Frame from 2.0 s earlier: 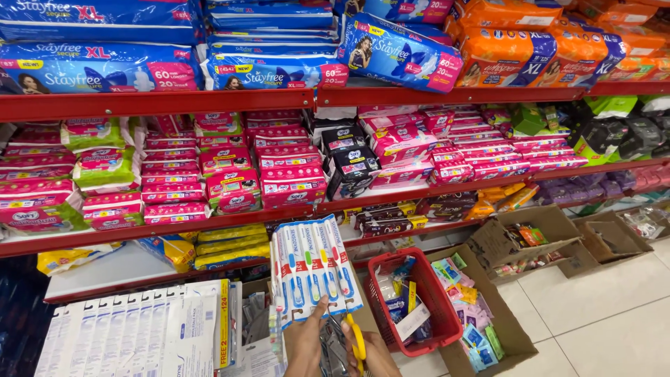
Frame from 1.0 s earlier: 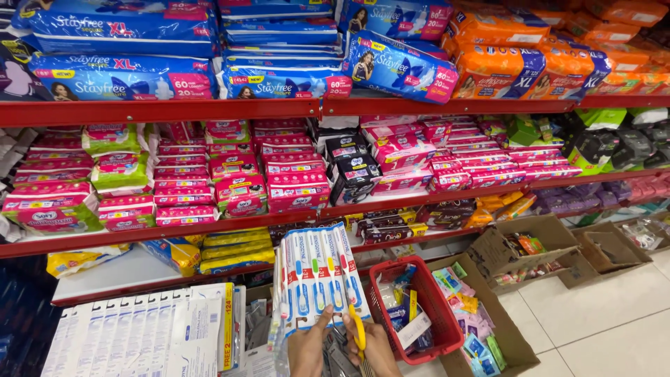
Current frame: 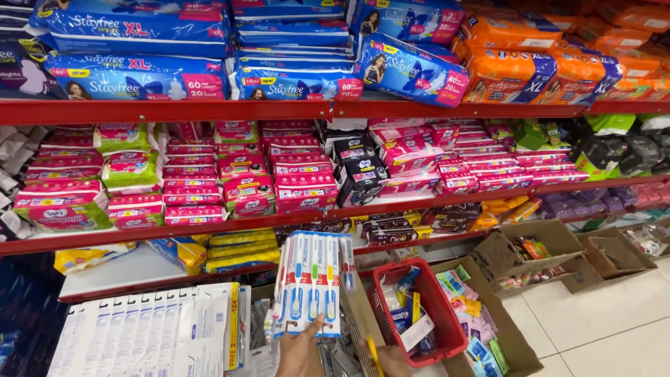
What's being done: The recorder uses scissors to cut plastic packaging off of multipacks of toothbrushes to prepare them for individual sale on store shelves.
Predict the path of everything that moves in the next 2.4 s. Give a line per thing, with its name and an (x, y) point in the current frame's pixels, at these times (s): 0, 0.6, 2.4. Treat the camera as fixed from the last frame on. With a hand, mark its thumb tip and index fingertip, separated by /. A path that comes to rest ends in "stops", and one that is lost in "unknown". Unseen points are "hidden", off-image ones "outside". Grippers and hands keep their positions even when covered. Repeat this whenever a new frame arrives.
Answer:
yellow-handled scissors: (375, 356) (378, 255) (393, 365)
Sensodyne toothbrush multipack strip: (312, 285) (325, 297) (338, 254)
left hand: (320, 319)/(313, 307) (322, 335)/(311, 320) (317, 271)/(317, 261)
right hand: (364, 338)/(362, 342) (364, 267)/(381, 258) outside/(394, 357)

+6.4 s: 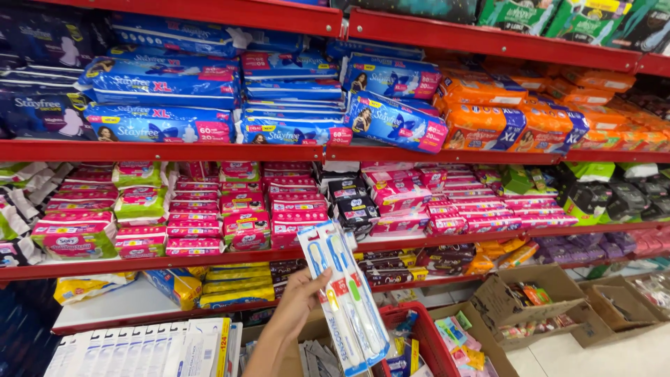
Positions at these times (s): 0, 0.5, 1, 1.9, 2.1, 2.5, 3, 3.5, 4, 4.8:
yellow-handled scissors: hidden (397, 337) (396, 323) (413, 325) (429, 326) (427, 336) (398, 336) (397, 341) (384, 348) (384, 356)
Sensodyne toothbrush multipack strip: (342, 296) (321, 286) (334, 291) (348, 293) (362, 305) (368, 299) (343, 304) (346, 301) (332, 305) (347, 299)
single Sensodyne toothbrush pack: hidden hidden hidden (320, 319) (306, 334) hidden hidden hidden hidden hidden
left hand: (326, 269)/(338, 271) (309, 261)/(317, 261) (341, 314)/(336, 302) (318, 286)/(313, 275) (297, 306)/(289, 300) (326, 306)/(337, 315) (357, 335)/(353, 319) (355, 341)/(349, 317) (347, 337)/(337, 312) (345, 361)/(336, 329)

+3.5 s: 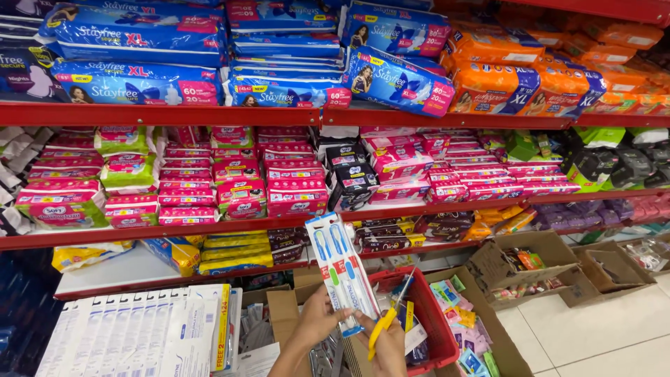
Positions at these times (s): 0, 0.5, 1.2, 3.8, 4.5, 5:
yellow-handled scissors: (392, 311) (379, 317) (379, 325) hidden hidden (393, 315)
Sensodyne toothbrush multipack strip: (341, 273) (327, 278) (342, 272) (322, 267) (321, 267) (326, 274)
left hand: (351, 312)/(344, 289) (342, 309)/(332, 284) (340, 331)/(331, 301) (327, 263)/(330, 259) (321, 257)/(325, 258) (332, 275)/(331, 265)
right hand: (361, 317)/(375, 315) (364, 330)/(365, 318) (353, 329)/(357, 325) unknown

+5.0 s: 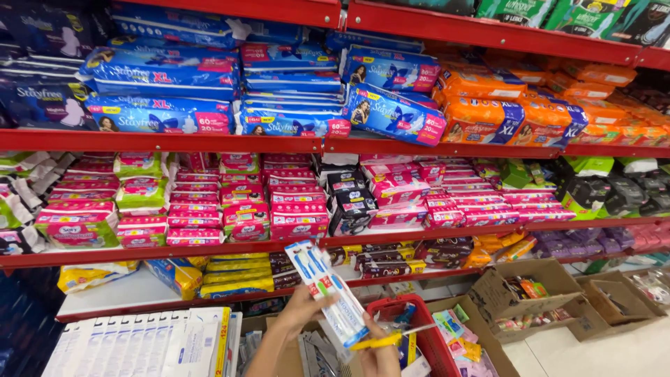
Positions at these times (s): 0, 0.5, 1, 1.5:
left hand: (334, 295)/(333, 285) (324, 331)/(321, 302) (317, 305)/(321, 298) (310, 310)/(309, 298)
right hand: (366, 319)/(354, 312) (351, 331)/(359, 329) (358, 333)/(378, 331) unknown

